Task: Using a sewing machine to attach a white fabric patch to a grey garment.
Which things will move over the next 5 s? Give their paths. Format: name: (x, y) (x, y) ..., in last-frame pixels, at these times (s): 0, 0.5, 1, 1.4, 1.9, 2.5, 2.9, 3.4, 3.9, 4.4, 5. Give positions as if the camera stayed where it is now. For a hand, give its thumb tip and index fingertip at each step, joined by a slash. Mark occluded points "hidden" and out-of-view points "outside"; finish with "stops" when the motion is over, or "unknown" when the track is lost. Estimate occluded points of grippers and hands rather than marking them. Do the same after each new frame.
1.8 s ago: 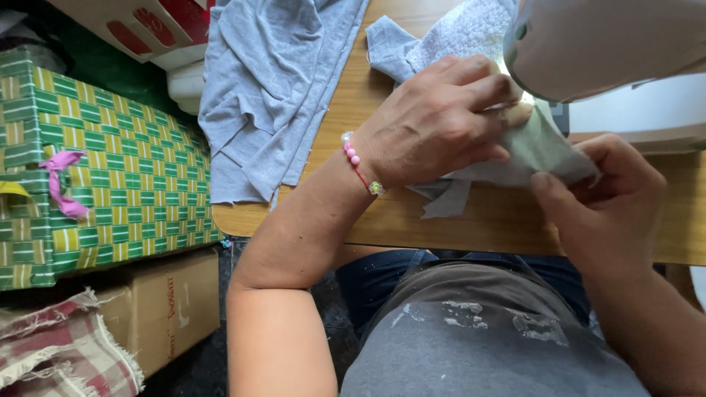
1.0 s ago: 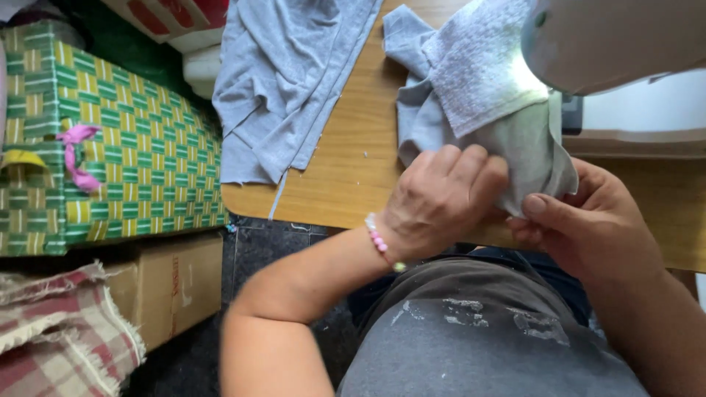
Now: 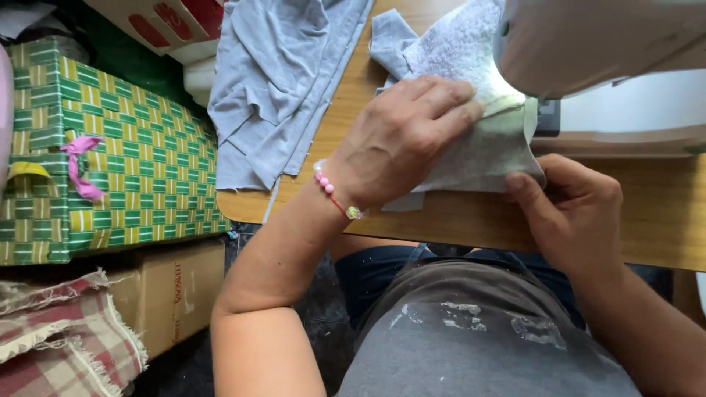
grey garment piece with white terry patch: (469, 101) (470, 100) (473, 103) (468, 100) (464, 95) (460, 92) (458, 92) (456, 93) (457, 95) (457, 90) (459, 87)
left hand: (462, 117)/(480, 106) (459, 102)/(474, 99) (501, 107)/(493, 123) (504, 105)/(502, 106) (496, 119)/(520, 102) (490, 106)/(511, 99) (489, 102)/(511, 97) (485, 101)/(509, 96) (486, 105)/(507, 96) (487, 99)/(510, 90) (489, 97)/(511, 86)
right hand: (508, 174)/(514, 194) (518, 175)/(521, 160) (524, 176)/(525, 161) (513, 184)/(513, 171) (538, 165)/(550, 157) (491, 202)/(498, 202) (497, 199)/(501, 201) (619, 127)/(596, 123) (655, 64)/(657, 95) (643, 78)/(646, 84) (644, 72)/(640, 100)

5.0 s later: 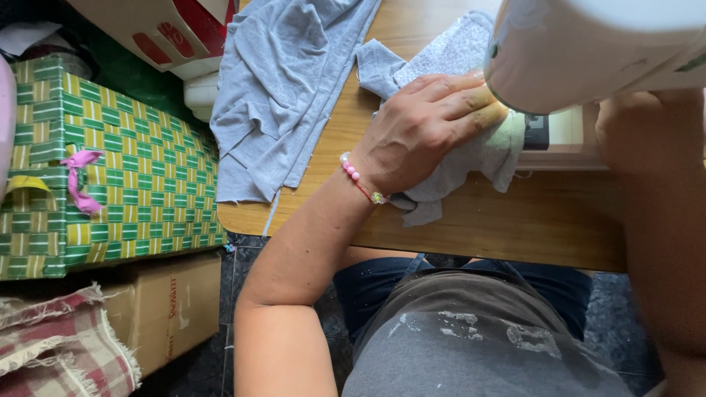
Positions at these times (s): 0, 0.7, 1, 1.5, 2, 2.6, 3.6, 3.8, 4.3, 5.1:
grey garment piece with white terry patch: (452, 111) (453, 112) (452, 113) (456, 119) (465, 122) (463, 151) (465, 151) (463, 150) (465, 148) (458, 130)
left hand: (481, 121)/(502, 111) (481, 118)/(502, 109) (479, 120)/(501, 110) (482, 129)/(495, 118) (450, 133)/(464, 129) (473, 165)/(496, 134) (489, 126)/(483, 134) (504, 127)/(495, 130) (454, 155)/(488, 117) (407, 144)/(439, 102)
right hand: (627, 94)/(624, 120) (595, 84)/(614, 99) (607, 90)/(619, 109) (514, 160)/(549, 127) (544, 155)/(543, 140) (543, 153)/(565, 144) (552, 154)/(569, 142) (526, 175)/(551, 157) (544, 169)/(541, 167) (526, 174)/(521, 170)

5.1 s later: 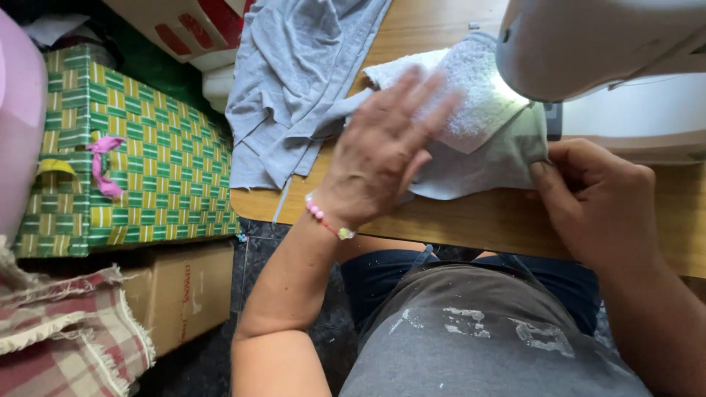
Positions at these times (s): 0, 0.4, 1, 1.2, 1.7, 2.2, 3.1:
grey garment piece with white terry patch: (469, 119) (462, 119) (459, 119) (459, 123) (446, 125) stops
left hand: (417, 133)/(450, 89) (464, 133)/(498, 112) (503, 99)/(510, 107) (507, 100)/(516, 105) (529, 109)/(504, 115) (511, 124)/(508, 140) (517, 127)/(517, 134)
right hand: (538, 165)/(533, 161) (539, 167)/(539, 164) (540, 169)/(534, 162) (540, 170)/(534, 162) (521, 175)/(520, 169) (519, 183)/(521, 157) (514, 187)/(519, 164)

